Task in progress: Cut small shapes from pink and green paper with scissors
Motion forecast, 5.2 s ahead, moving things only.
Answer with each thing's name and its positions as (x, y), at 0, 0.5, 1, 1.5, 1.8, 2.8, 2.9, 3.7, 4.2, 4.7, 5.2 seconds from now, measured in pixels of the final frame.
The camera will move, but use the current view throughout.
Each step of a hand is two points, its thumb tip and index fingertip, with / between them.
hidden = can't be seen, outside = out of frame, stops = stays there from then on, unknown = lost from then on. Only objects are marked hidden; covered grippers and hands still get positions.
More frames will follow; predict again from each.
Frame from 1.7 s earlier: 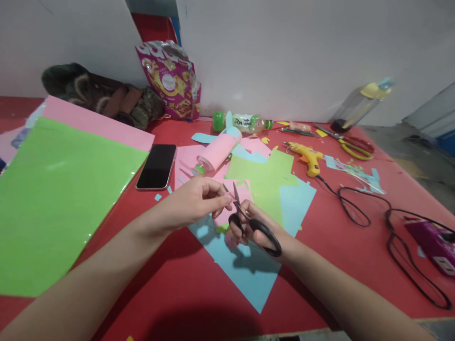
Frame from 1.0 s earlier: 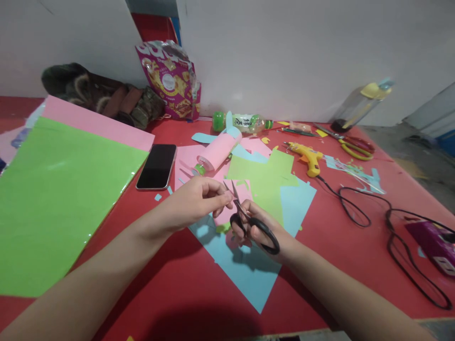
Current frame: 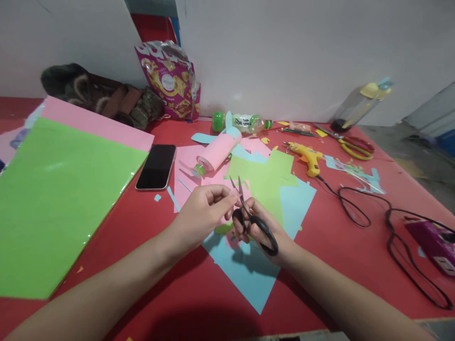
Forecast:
black-handled scissors: (247, 214) (246, 214) (245, 214) (247, 214) (248, 215) (246, 214) (246, 213) (250, 211) (260, 202) (269, 199) (259, 202)
small pink paper piece: (238, 196) (239, 196) (239, 196) (241, 197) (241, 198) (240, 197) (239, 197) (237, 226) (241, 218) (247, 208) (241, 218)
left hand: (240, 195)/(232, 213) (241, 194)/(233, 211) (242, 193)/(233, 210) (243, 197)/(232, 218) (244, 197)/(233, 217) (241, 195)/(234, 212) (241, 194)/(234, 212) (235, 230)/(225, 242) (241, 223)/(239, 229) (250, 209)/(245, 222) (241, 221)/(235, 236)
right hand: (253, 228)/(249, 218) (249, 228)/(248, 218) (247, 228)/(248, 219) (252, 227)/(249, 220) (253, 227)/(248, 218) (248, 227)/(250, 219) (248, 227)/(251, 219) (232, 236)/(252, 211) (242, 216)/(263, 202) (249, 208)/(271, 202) (243, 218)/(262, 204)

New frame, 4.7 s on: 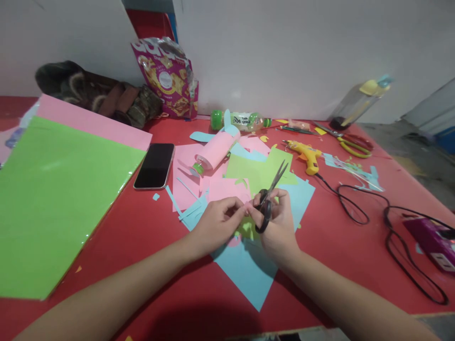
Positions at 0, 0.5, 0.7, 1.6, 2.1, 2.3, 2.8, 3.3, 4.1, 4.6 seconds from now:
black-handled scissors: (267, 197) (257, 200) (251, 206) (256, 202) (257, 201) (258, 201) (258, 201) (258, 200) (264, 198) (263, 197)
small pink paper piece: (246, 207) (239, 216) (236, 222) (238, 217) (238, 217) (239, 216) (240, 215) (239, 215) (242, 211) (241, 211)
left hand: (249, 207)/(244, 220) (240, 220)/(234, 234) (231, 225)/(231, 238) (239, 220)/(229, 232) (238, 219)/(229, 231) (238, 219)/(229, 231) (237, 219)/(231, 230) (238, 218)/(231, 231) (242, 213)/(239, 222) (242, 214)/(238, 222)
right hand: (248, 206)/(269, 200) (241, 216)/(261, 202) (235, 224)/(256, 205) (239, 218)/(259, 203) (241, 219)/(261, 203) (241, 217)/(261, 202) (241, 217)/(261, 202) (241, 215)/(261, 202) (244, 209)/(267, 200) (245, 210)/(267, 200)

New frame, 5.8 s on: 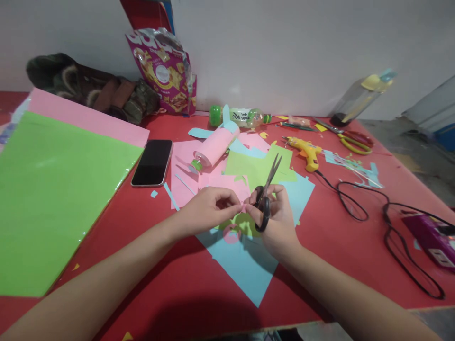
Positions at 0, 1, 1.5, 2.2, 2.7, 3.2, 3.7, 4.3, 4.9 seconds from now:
left hand: (244, 207)/(240, 216) (240, 212)/(243, 216) (233, 208)/(237, 217) (238, 209)/(240, 222) (243, 208)/(243, 222) (242, 208)/(241, 222) (242, 208)/(241, 222) (243, 208)/(240, 222) (241, 204)/(239, 217)

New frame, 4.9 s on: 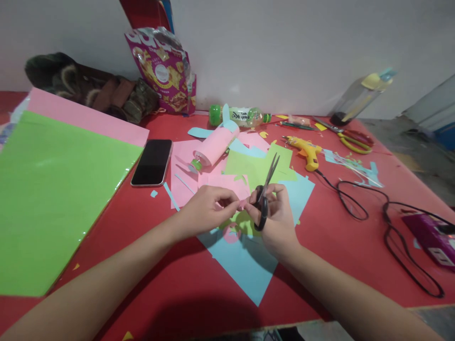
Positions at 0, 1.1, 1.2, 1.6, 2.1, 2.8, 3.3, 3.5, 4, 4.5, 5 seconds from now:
black-handled scissors: (264, 193) (239, 210) (239, 210) (239, 210) (240, 211) (240, 211) (238, 212) (237, 213) (235, 216) stops
small pink paper piece: (241, 205) (231, 187) (231, 187) (232, 187) (232, 187) (232, 187) (229, 188) (227, 189) (223, 192) stops
left hand: (241, 204)/(239, 216) (224, 186)/(224, 198) (224, 187)/(224, 197) (224, 188)/(225, 197) (226, 187)/(225, 197) (226, 186)/(226, 198) (226, 187)/(222, 199) (224, 188)/(218, 202) (219, 192)/(213, 205) (218, 195)/(211, 209) (216, 196)/(214, 209)
right hand: (244, 206)/(268, 196) (244, 226)/(243, 214) (244, 227)/(243, 215) (244, 227)/(243, 215) (245, 228)/(244, 216) (246, 227)/(244, 216) (243, 229)/(243, 218) (241, 230)/(243, 218) (233, 234)/(239, 222) stops

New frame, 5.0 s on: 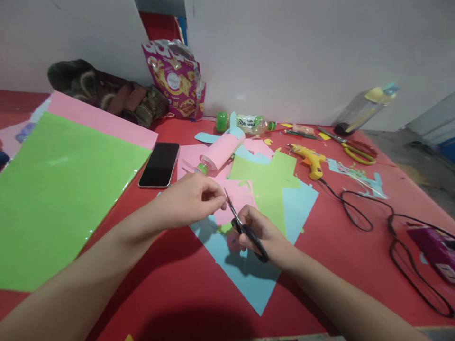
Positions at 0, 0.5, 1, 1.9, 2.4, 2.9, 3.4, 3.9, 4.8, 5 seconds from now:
small pink paper piece: (227, 199) (230, 198) (229, 198) (228, 198) (228, 197) (229, 197) (230, 197) (234, 197) (237, 196) (238, 196)
left hand: (223, 201)/(221, 214) (228, 200)/(223, 214) (225, 199)/(223, 213) (225, 198)/(220, 212) (226, 199)/(221, 213) (227, 199)/(223, 213) (229, 200)/(225, 213) (231, 198)/(227, 213) (236, 195)/(226, 213) (237, 196)/(233, 213)
right hand: (239, 238)/(246, 228) (242, 237)/(246, 227) (245, 235)/(246, 226) (245, 235)/(247, 226) (244, 235)/(247, 224) (244, 236)/(247, 225) (244, 234)/(247, 225) (247, 232)/(248, 223) (249, 229)/(250, 221) (250, 228)/(250, 222)

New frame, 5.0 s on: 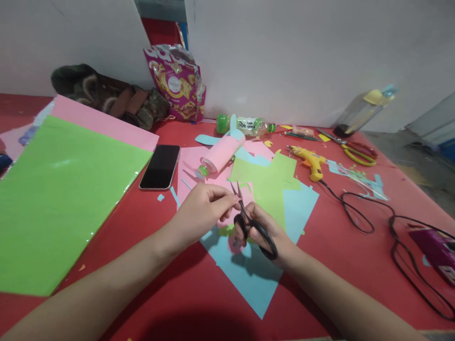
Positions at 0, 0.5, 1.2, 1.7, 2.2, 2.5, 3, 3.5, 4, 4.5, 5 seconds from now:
black-handled scissors: (246, 218) (247, 218) (248, 222) (249, 223) (248, 223) (248, 223) (247, 223) (249, 214) (247, 202) (262, 193) (262, 199)
small pink paper piece: (239, 198) (241, 198) (243, 200) (244, 203) (245, 204) (244, 203) (244, 203) (242, 201) (240, 197) (242, 200) (245, 207)
left hand: (237, 198)/(233, 215) (239, 198)/(237, 215) (243, 201)/(241, 219) (244, 201)/(241, 222) (244, 203)/(240, 224) (244, 203)/(239, 224) (243, 203)/(241, 224) (240, 203)/(235, 220) (239, 197)/(241, 211) (244, 200)/(241, 211) (247, 206)/(246, 217)
right hand: (250, 230)/(250, 224) (252, 231)/(251, 226) (248, 236)/(250, 228) (253, 238)/(248, 231) (250, 238)/(248, 231) (246, 238)/(249, 231) (244, 237)/(247, 231) (248, 223)/(251, 224) (247, 214)/(252, 200) (252, 202)/(267, 189) (249, 210)/(267, 193)

